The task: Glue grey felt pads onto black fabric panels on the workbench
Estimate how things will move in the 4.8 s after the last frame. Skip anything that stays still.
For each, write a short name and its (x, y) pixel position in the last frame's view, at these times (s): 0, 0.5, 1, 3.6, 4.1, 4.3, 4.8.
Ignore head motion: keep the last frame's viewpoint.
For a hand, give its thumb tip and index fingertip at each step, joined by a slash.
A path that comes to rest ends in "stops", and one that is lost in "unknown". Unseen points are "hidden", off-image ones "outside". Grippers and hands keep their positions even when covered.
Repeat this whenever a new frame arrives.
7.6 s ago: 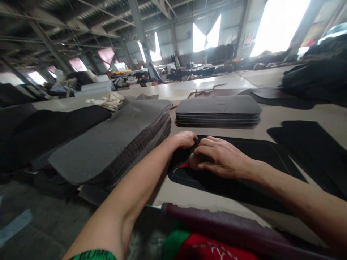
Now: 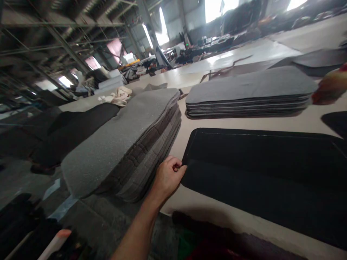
glue bottle with red nozzle: (331, 87) (331, 87) (331, 87) (253, 163) (211, 172) (207, 173) (203, 171)
black fabric strip: (255, 199) (257, 198) (290, 200) (220, 207) stops
left hand: (184, 166)/(182, 171) (180, 165)/(181, 163) (282, 236)/(272, 197) (190, 186)/(181, 152) stops

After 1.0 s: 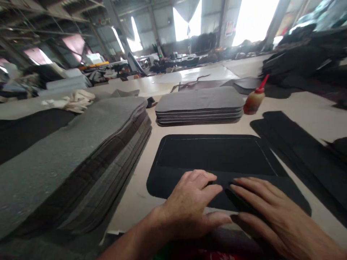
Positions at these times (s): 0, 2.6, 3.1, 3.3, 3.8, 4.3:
glue bottle with red nozzle: (254, 100) (206, 163) (174, 178) (170, 179) (167, 178) (165, 179)
black fabric strip: (225, 189) (165, 210) stops
left hand: (228, 221)/(222, 189) (159, 195)/(149, 161) stops
right hand: (246, 214)/(234, 190) (204, 168)/(205, 152) (177, 180)/(171, 172) (175, 181)/(169, 175) (172, 177)/(166, 172) (172, 178)/(165, 174)

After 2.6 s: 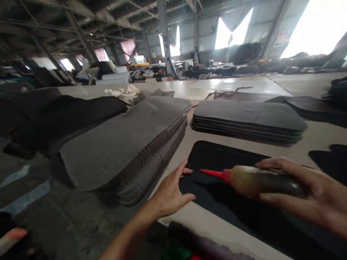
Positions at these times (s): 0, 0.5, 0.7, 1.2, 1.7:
glue bottle with red nozzle: (258, 183) (217, 186) (213, 186) (210, 183) (208, 184)
right hand: (259, 188)/(258, 170) (222, 189)/(215, 179) (220, 189)/(212, 181) (217, 185)/(208, 177) (217, 185)/(208, 179)

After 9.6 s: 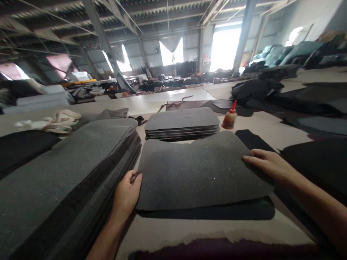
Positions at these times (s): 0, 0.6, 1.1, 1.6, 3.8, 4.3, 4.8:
grey felt pad: (195, 173) (194, 180) (192, 183) (193, 184) (202, 183) (199, 184) (207, 180)
left hand: (143, 172)/(142, 172) (144, 173)/(141, 174) (142, 175)/(138, 177) (144, 175)/(140, 178) (150, 210)/(152, 203) (145, 211)/(149, 210) (148, 205)/(149, 211)
right hand: (241, 158)/(249, 164) (248, 166)/(261, 175) (246, 174)/(259, 182) (248, 174)/(260, 181) unknown

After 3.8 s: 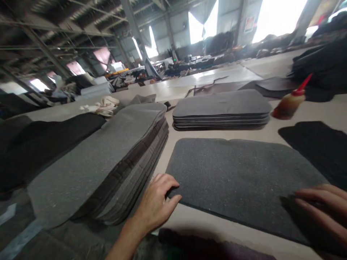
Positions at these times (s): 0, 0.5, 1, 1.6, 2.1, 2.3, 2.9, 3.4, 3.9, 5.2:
grey felt pad: (241, 181) (233, 180) (248, 179) (252, 180) (250, 180) (251, 181) (252, 181) (252, 182) (252, 183) (248, 181)
left hand: (179, 194)/(181, 188) (174, 193)/(178, 193) (178, 189)/(179, 195) (184, 197)/(185, 199) (181, 196)/(182, 202) (181, 196)/(182, 202) (177, 196)/(179, 201) (176, 200)/(178, 205) (179, 205)/(185, 198) (181, 204)/(186, 196)

